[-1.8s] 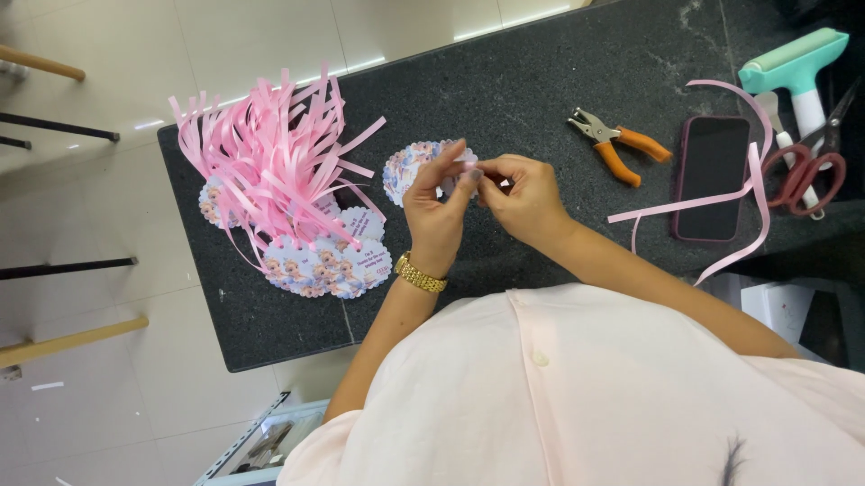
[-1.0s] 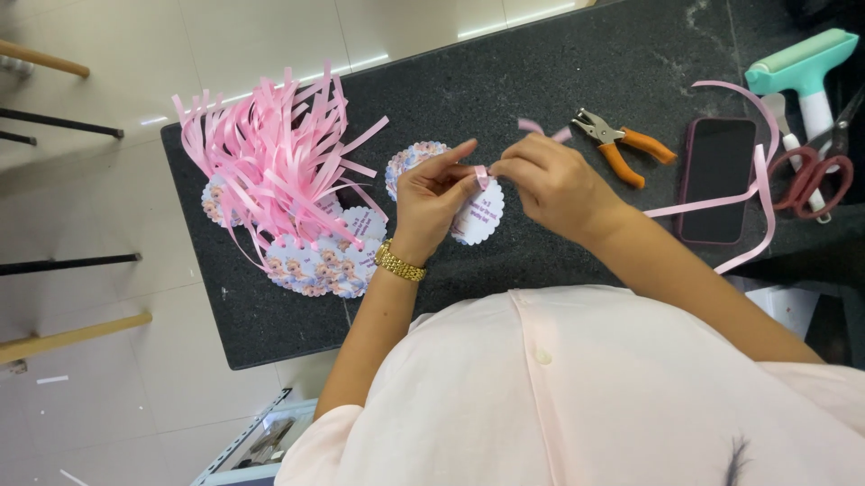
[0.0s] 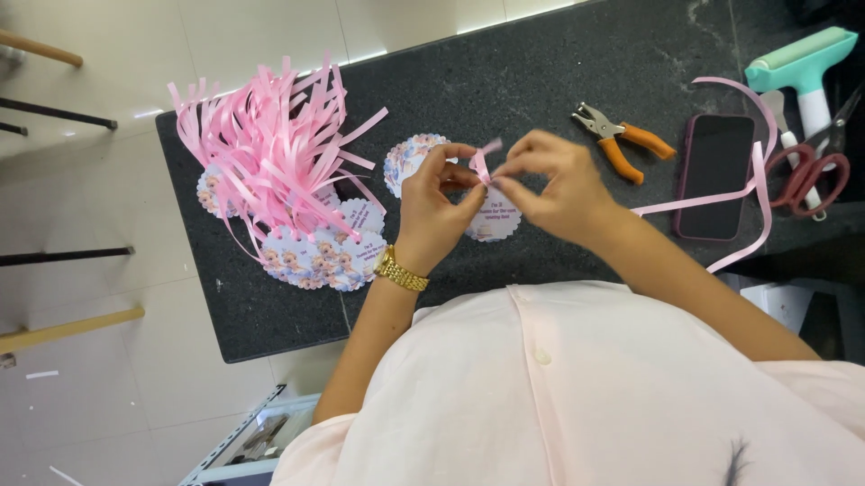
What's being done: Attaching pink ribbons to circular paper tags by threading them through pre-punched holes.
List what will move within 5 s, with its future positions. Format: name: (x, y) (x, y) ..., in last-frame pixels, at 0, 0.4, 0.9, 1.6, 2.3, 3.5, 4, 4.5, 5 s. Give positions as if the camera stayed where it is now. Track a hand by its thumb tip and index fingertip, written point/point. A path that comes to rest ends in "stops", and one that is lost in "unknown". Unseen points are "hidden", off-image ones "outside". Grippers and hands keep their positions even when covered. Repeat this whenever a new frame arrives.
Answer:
scalloped round paper tag: (493, 213) (492, 212) (500, 214) (482, 226) (485, 214) (461, 198) (479, 198) (463, 190) (443, 184)
pink satin ribbon: (482, 167) (481, 174) (489, 165) (486, 185) (501, 169) (499, 186) (487, 190) stops
left hand: (485, 190)/(476, 153) (484, 195)/(492, 161) (492, 184)/(476, 178) (485, 189)/(472, 160) (483, 200)/(479, 194) (469, 190)/(475, 192) (473, 197)/(488, 201) (460, 182)/(474, 186) (447, 179)/(456, 181)
right hand: (501, 177)/(497, 177) (496, 188)/(496, 189) (495, 178)/(494, 190) (490, 193)/(480, 180) (515, 153)/(509, 151) (491, 204)/(477, 148) (495, 188)/(500, 191) (476, 171)/(477, 177) (496, 196)/(492, 206)

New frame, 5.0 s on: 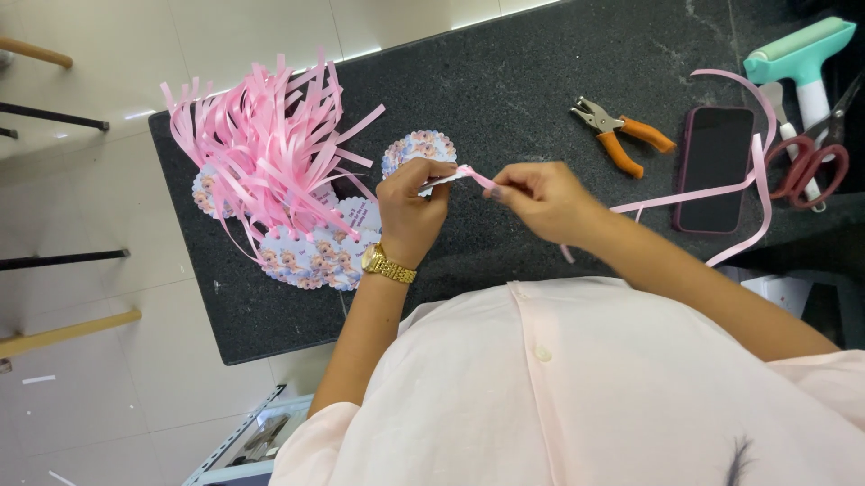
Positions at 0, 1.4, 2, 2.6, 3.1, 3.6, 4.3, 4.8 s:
scalloped round paper tag: (441, 180) (464, 196) (478, 209) (460, 191) (458, 190) (462, 194) (459, 207) (457, 239)
pink satin ribbon: (484, 182) (506, 189) (486, 195) (477, 197) (508, 187) (491, 171) (480, 185) (499, 189)
left hand: (444, 174)/(454, 176) (490, 191)/(481, 186) (472, 200)/(488, 208) (467, 185)/(470, 186) (465, 186)/(470, 189) (479, 187)/(465, 176) (469, 192)/(462, 179) (459, 238)/(472, 219)
right hand: (495, 190)/(490, 200) (486, 182)/(483, 178) (493, 193)/(500, 202) (486, 180)/(478, 165) (502, 183)/(489, 162) (493, 162)/(488, 170) (485, 178)/(475, 180) (518, 168)/(505, 166)

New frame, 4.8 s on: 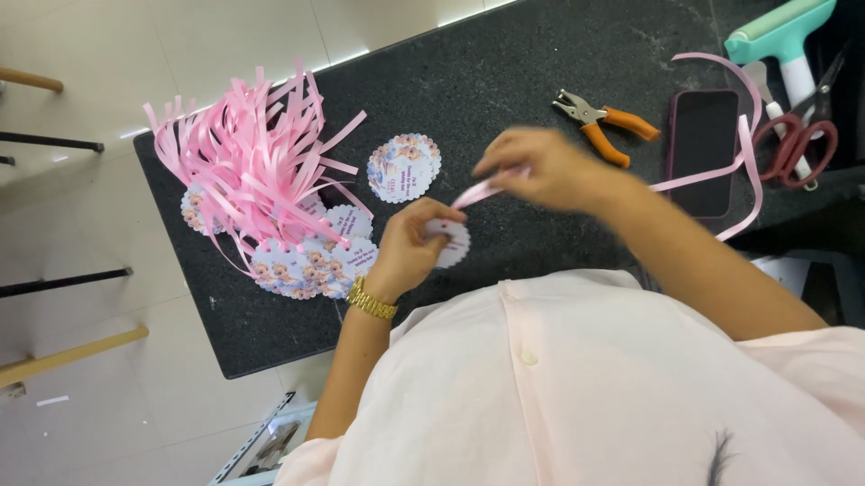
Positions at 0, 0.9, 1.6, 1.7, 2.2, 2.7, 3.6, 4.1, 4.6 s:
scalloped round paper tag: (447, 240) (353, 262) (343, 261) (343, 261) (343, 261) (341, 258) (393, 188) (405, 193) (415, 188)
pink satin ribbon: (484, 189) hidden hidden hidden hidden (320, 220) (422, 207) (430, 209) (435, 193)
pink satin ribbon: (737, 163) hidden (510, 166) (507, 156) (589, 109) (589, 88) stops
left hand: (448, 240)/(458, 220) (340, 224)/(306, 212) (429, 171)/(449, 155) (440, 175)/(458, 162) (334, 235)/(299, 241) (353, 248)/(342, 244) (427, 203)/(427, 215) (417, 196)/(421, 209) (415, 194)/(420, 205)

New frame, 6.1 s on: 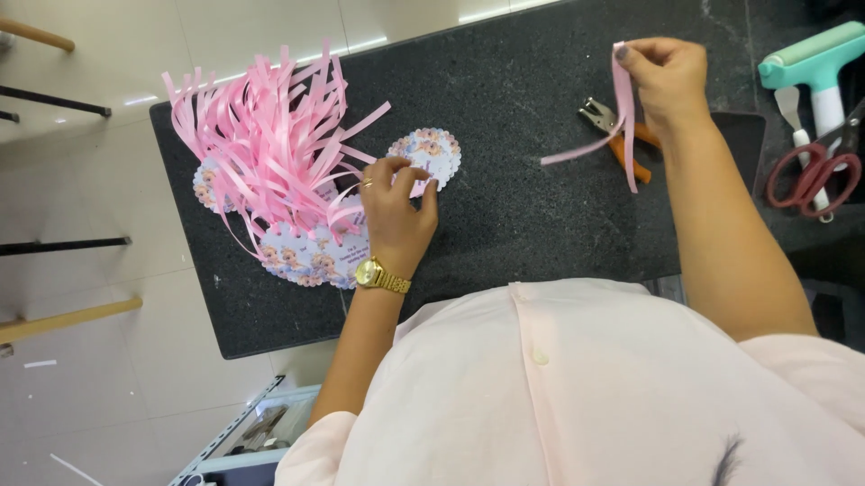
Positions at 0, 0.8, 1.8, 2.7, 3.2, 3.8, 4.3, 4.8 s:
pink satin ribbon: (623, 101) (580, 122) (483, 159) (485, 189) (470, 149) (484, 183) (505, 179) (484, 169)
scalloped round paper tag: (426, 157) (437, 155) (463, 149) (470, 160) (464, 153) (464, 169) (474, 190) (446, 195)
left hand: (430, 178)/(424, 179) (449, 182)/(430, 148) (442, 160)/(451, 148) (456, 157)/(462, 160) (470, 151)/(453, 148) (465, 164)/(485, 149) (476, 155)/(486, 156) (456, 156)/(457, 161)
right hand: (615, 48)/(616, 49) (587, 92)/(584, 85) (460, 148)/(464, 145) (475, 146)/(470, 146) (481, 144)/(475, 144) (475, 161)/(461, 160) (491, 181)/(487, 165) (503, 173)/(498, 161)

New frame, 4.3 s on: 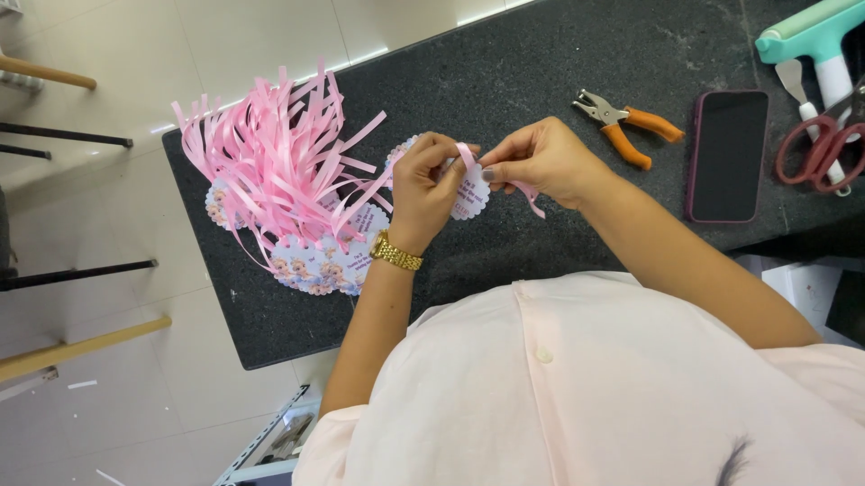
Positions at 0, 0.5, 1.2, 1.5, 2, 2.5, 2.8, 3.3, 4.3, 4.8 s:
pink satin ribbon: (493, 175) (473, 167) (466, 148) (463, 155) (474, 171) (488, 159) (492, 168) (494, 155) (520, 171) (512, 197)
scalloped round paper tag: (468, 189) (440, 195) (482, 208) (486, 215) (477, 211) (487, 201) (510, 208) (490, 214) (473, 176) (467, 176)
left hand: (466, 154)/(476, 154) (447, 156)/(448, 161) (468, 176)/(467, 177) (476, 176)/(473, 179) (470, 169)/(474, 164) (483, 191)/(464, 171) (495, 193)/(482, 179) (490, 196)/(482, 188) (479, 185)/(485, 191) (475, 186)/(483, 195)
right hand: (484, 178)/(479, 163) (496, 169)/(490, 158) (478, 152)/(488, 145) (476, 171)/(488, 173) (486, 166)/(476, 147) (490, 152)/(487, 161) (490, 152)/(490, 167) (503, 113)/(502, 143) (529, 143)/(527, 150) (489, 178)/(499, 190)

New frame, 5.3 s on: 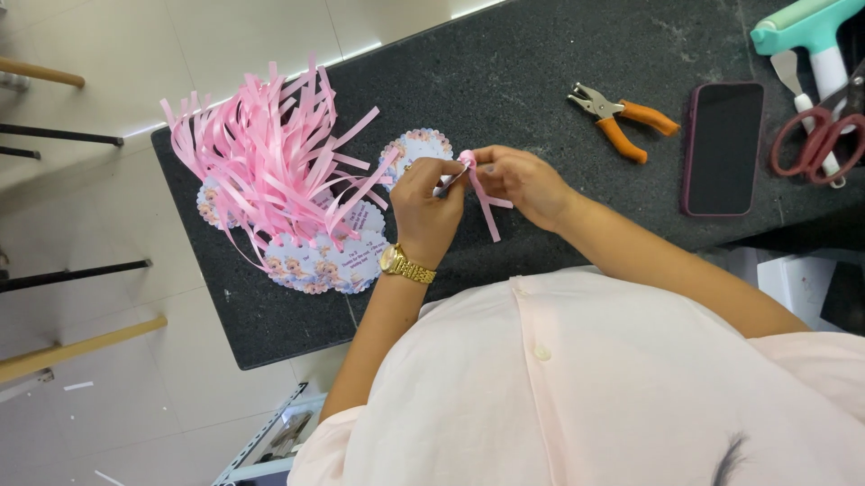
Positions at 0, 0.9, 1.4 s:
pink satin ribbon: (480, 189) (504, 129) (493, 146)
scalloped round paper tag: (453, 180) (481, 193) (482, 217)
left hand: (458, 172)/(462, 173) (484, 181)/(472, 165) (485, 211)/(497, 189)
right hand: (486, 169)/(464, 159) (522, 81)/(520, 98) (496, 109)/(499, 121)

